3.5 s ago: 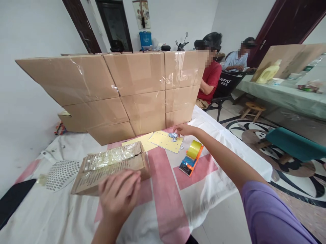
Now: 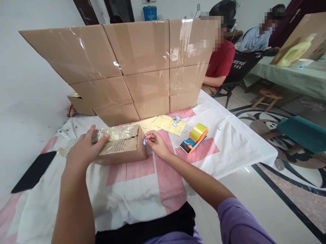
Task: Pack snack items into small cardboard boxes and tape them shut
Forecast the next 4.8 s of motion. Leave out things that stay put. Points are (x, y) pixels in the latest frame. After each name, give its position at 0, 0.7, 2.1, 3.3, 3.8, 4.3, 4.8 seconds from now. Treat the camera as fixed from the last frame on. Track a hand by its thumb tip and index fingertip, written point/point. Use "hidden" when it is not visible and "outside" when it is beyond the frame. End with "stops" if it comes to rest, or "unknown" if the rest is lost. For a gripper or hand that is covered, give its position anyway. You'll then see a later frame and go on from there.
small cardboard box with printed text: (119, 144) (120, 144) (119, 145) (220, 98) (214, 98) stops
small cardboard box with yellowish taped flaps: (81, 104) (81, 104) (81, 104) (81, 104) (81, 104) (81, 104) (72, 99)
colorful snack bag: (71, 110) (71, 110) (71, 110) (71, 110) (71, 110) (71, 110) (56, 93)
left hand: (107, 133)/(94, 126) (108, 133)/(96, 126) (106, 136)/(90, 127) (219, 98)/(215, 98) (92, 120)/(96, 125) (67, 109)/(58, 103) (52, 100)/(57, 101)
right hand: (144, 141)/(147, 136) (143, 142)/(142, 142) (143, 158)/(145, 131) (213, 110)/(239, 105) (192, 102)/(205, 93) (74, 117)/(82, 108) (71, 113)/(80, 101)

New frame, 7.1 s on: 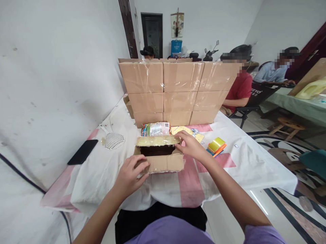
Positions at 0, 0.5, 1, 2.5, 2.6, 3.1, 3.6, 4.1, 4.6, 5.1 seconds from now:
colorful snack bag: (155, 129) (156, 127) (156, 126) (155, 140) (155, 142) (159, 149) (159, 148) hidden hidden hidden
orange and blue tape dispenser with yellow roll: (216, 147) (216, 147) (216, 147) (216, 147) (216, 147) (216, 147) (216, 147) (216, 147) (215, 151) (206, 146)
left hand: (145, 168)/(149, 163) (143, 170)/(151, 154) (147, 153)/(151, 140) (137, 134)/(137, 137) (134, 132)/(133, 131) (153, 148)/(155, 152) (142, 168)/(150, 159) (158, 148)/(165, 142) (166, 159)/(167, 145) (167, 154)/(170, 142)
right hand: (176, 144)/(173, 138) (172, 120)/(171, 126) (163, 126)/(165, 123) (170, 138)/(170, 128) (170, 142)/(164, 136) (168, 151)/(164, 147) (181, 135)/(183, 124) (182, 146)/(176, 146) (211, 152)/(210, 150) (209, 146)/(212, 150)

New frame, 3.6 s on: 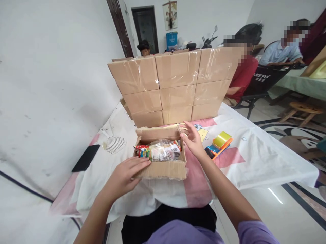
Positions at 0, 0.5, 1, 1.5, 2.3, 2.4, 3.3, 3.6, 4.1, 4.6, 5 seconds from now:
orange and blue tape dispenser with yellow roll: (219, 145) (219, 145) (228, 148) (214, 144) (213, 159) (213, 164) (220, 153) (218, 153) (214, 155) (215, 163) (218, 166)
strip of clear tape: hidden hidden hidden hidden hidden hidden (206, 174) (204, 174) (201, 181) (203, 194) (202, 197)
left hand: (142, 173)/(150, 163) (158, 150)/(165, 142) (168, 160)/(168, 145) (169, 155)/(171, 142) (200, 171)/(199, 163) (206, 172)/(204, 169) (205, 181)/(203, 186) (202, 181)/(200, 189) (200, 183)/(197, 192) (203, 185)/(200, 184) (206, 187)/(201, 183)
right hand: (181, 134)/(183, 122) (183, 146)/(177, 147) (216, 150)/(215, 148) (214, 142)/(217, 147) (219, 153)/(210, 149) (223, 158)/(209, 155) (231, 146)/(222, 153) (230, 146)/(221, 153) (229, 148)/(215, 149) (231, 154)/(218, 160) (237, 156)/(216, 155)

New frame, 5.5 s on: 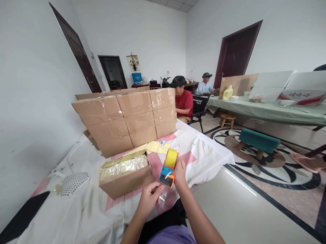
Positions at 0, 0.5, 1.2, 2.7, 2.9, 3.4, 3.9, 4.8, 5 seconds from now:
orange and blue tape dispenser with yellow roll: (169, 167) (173, 173) (173, 174) (184, 156) (175, 151) stops
strip of clear tape: (162, 195) (167, 200) (164, 200) (150, 188) (145, 175) (136, 174) (132, 167) (128, 165) (128, 164)
left hand: (165, 185)/(165, 191) (167, 189)/(165, 198) (167, 186)/(166, 198) (152, 179)/(151, 176) (142, 171)/(140, 170) (134, 169)/(134, 173) (123, 179)/(122, 179) (130, 175)/(132, 166) (130, 175)/(132, 166)
right hand: (178, 154)/(171, 159) (183, 158)/(176, 163) (182, 160)/(177, 165) (193, 145)/(185, 146) (176, 141)/(174, 143) (156, 151)/(155, 151) (139, 153)/(141, 157) (131, 159)/(133, 159) (130, 159)/(135, 156)

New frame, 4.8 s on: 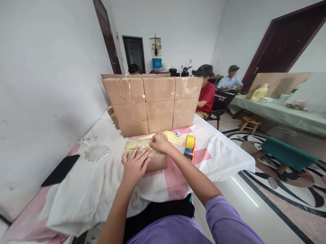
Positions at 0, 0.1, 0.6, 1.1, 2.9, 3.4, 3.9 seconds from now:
small cardboard box with yellowish taped flaps: (146, 156) (147, 155) (147, 156) (143, 158) (209, 120) (206, 117) (204, 118)
left hand: (148, 158)/(151, 150) (148, 158)/(151, 151) (146, 160)/(148, 153) (131, 155)/(123, 148) unknown
right hand: (149, 144)/(151, 144) (149, 143)/(153, 141) (164, 141)/(161, 143) (157, 184)/(167, 151) (206, 131)/(223, 125) (203, 132)/(216, 125) (200, 132)/(202, 130)

